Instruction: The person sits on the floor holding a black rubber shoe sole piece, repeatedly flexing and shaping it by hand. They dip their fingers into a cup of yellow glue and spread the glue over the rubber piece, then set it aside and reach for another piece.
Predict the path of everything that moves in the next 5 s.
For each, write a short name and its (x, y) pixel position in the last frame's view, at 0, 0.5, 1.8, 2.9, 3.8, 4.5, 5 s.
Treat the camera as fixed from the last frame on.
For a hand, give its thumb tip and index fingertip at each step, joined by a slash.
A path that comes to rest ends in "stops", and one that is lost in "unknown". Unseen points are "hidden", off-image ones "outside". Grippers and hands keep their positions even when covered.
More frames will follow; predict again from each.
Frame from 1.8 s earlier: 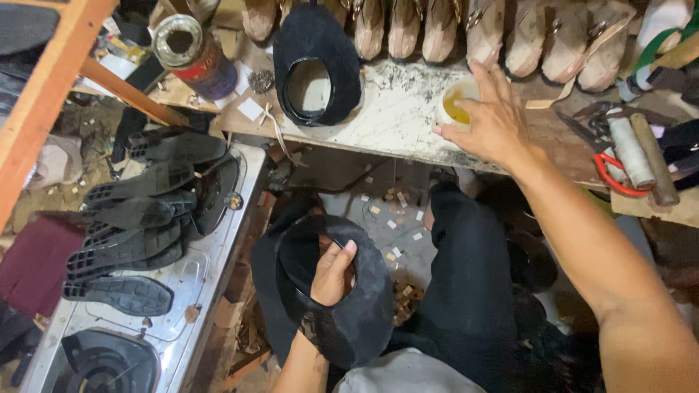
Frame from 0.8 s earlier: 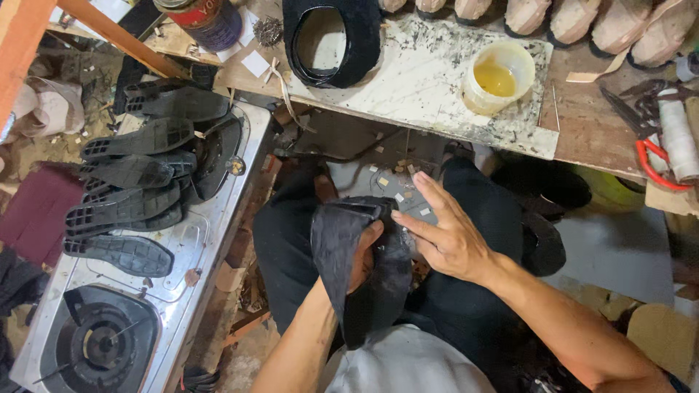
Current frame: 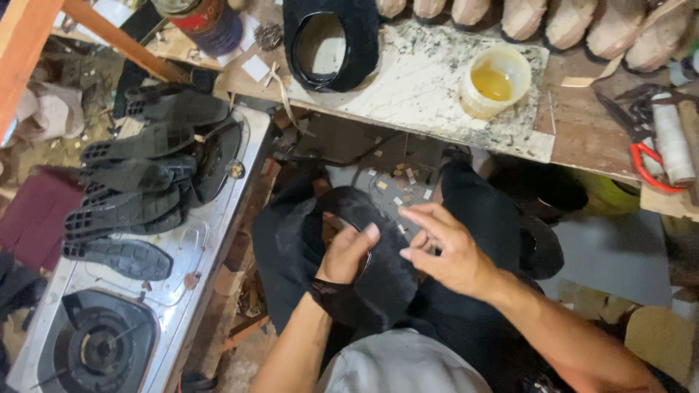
black shoe upper piece: (374, 267) (352, 282) (370, 277) (363, 286) (367, 293) (357, 291) (342, 286)
left hand: (368, 224)/(364, 242) (356, 249)/(364, 256) (380, 240)/(378, 256) (370, 256)/(383, 265) (382, 267)/(394, 264) (369, 250)/(374, 276) (349, 245)/(360, 254)
right hand: (407, 256)/(401, 217) (460, 131)/(476, 88) (430, 253)/(407, 246) (474, 132)/(487, 106) (422, 235)/(401, 229) (413, 239)/(402, 203) (464, 122)/(482, 99)

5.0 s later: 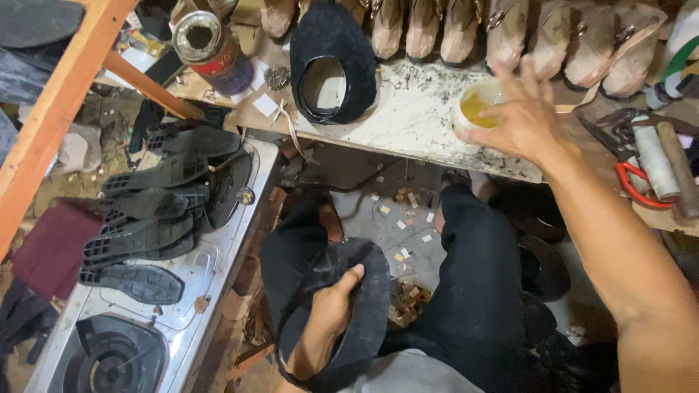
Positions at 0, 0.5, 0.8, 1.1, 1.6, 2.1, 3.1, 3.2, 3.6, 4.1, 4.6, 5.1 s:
black shoe upper piece: (352, 311) (366, 303) (373, 324) (370, 328) (368, 310) (365, 310) (349, 285) (351, 285) (374, 289) (380, 310) (383, 296) (378, 293)
left hand: (358, 267)/(370, 277) (379, 266)/(389, 258) (390, 291)/(400, 279) (390, 294)/(400, 287) (382, 279)/(393, 286) (383, 276)/(392, 272) (338, 247)/(344, 243) (336, 248)/(341, 243) (372, 253)/(377, 238) (393, 281)/(403, 256) (387, 266)/(392, 241) (375, 262)/(378, 261)
right hand: (468, 142)/(484, 120) (424, 272)/(413, 251) (433, 259)/(412, 254) (442, 273)/(415, 268) (440, 271)/(423, 266) (440, 259)/(421, 253) (458, 153)/(477, 106) (466, 160)/(478, 126) (449, 211)/(448, 199) (433, 248)/(410, 239) (432, 262)/(411, 253) (424, 247)/(413, 214)

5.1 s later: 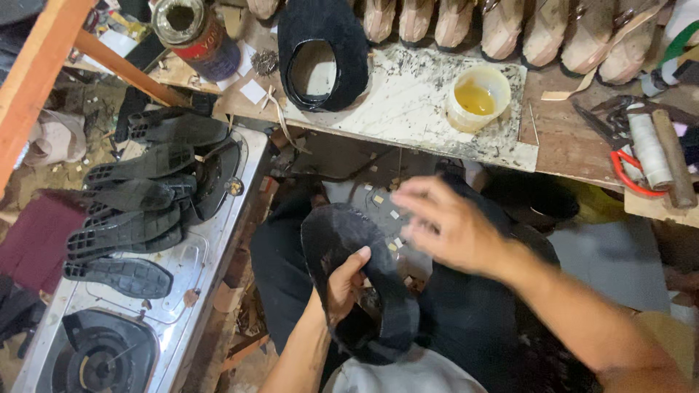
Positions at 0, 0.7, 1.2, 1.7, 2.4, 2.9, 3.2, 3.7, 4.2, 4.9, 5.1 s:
black shoe upper piece: (366, 284) (352, 275) (370, 281) (369, 272) (351, 256) (353, 245) (365, 249) (346, 237) (357, 263) (316, 252) (334, 240)
left hand: (363, 252)/(366, 250) (351, 242)/(352, 227) (379, 249)/(380, 239) (371, 241)/(378, 229) (366, 253)/(361, 271) (368, 242)/(382, 238) (378, 244)/(391, 243) (362, 229)/(367, 235) (347, 254)/(356, 250) (336, 243)/(337, 254) (352, 233)/(354, 242)
right hand: (413, 236)/(402, 202) (459, 144)/(473, 143) (411, 238)/(393, 222) (423, 257)/(399, 252) (472, 136)/(481, 106) (406, 272)/(385, 260) (422, 260)/(399, 250) (410, 266)/(401, 240) (426, 199)/(423, 170) (454, 156)/(464, 145) (411, 256)/(401, 231)

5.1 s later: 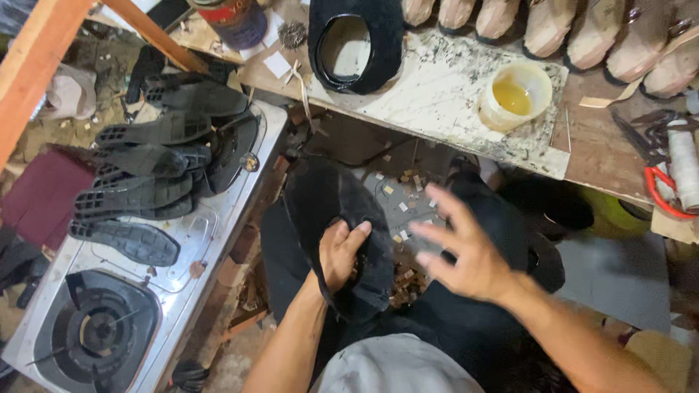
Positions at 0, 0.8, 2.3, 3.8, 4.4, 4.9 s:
black shoe upper piece: (344, 231) (366, 240) (338, 265) (538, 281) (541, 274) (539, 259)
left hand: (364, 227)/(365, 236) (383, 225)/(388, 218) (367, 245)/(378, 241) (439, 326)/(447, 318) (441, 311)/(447, 313) (444, 277)/(449, 275)
right hand: (427, 259)/(419, 232) (407, 269)/(421, 218) (430, 281)/(417, 273) (596, 302)/(612, 307) (585, 285)/(587, 295) (510, 290)/(523, 274)

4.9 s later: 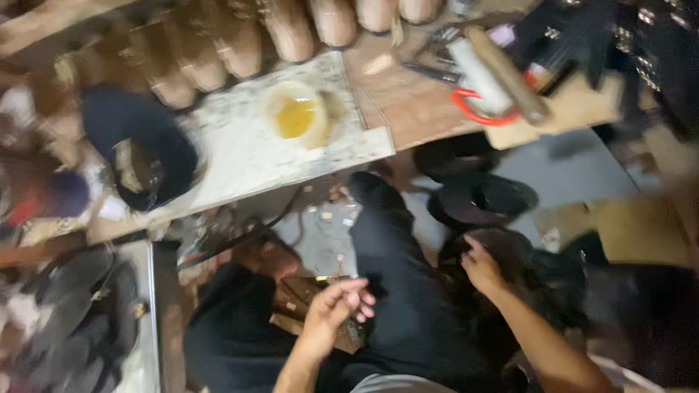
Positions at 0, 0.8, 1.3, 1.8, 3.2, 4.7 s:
black shoe upper piece: (140, 147) (121, 130) (124, 151) (136, 145) (169, 201) (149, 226)
left hand: (353, 295)/(365, 285) (119, 178)/(96, 172) (113, 192)/(107, 188) (154, 217)/(145, 215) (200, 275)/(191, 271) (164, 278)/(143, 279)
right hand: (457, 247)/(461, 223) (424, 256)/(440, 232) (409, 218)/(418, 192) (424, 220)/(429, 194) (321, 286)/(314, 264) (320, 292)/(313, 277)

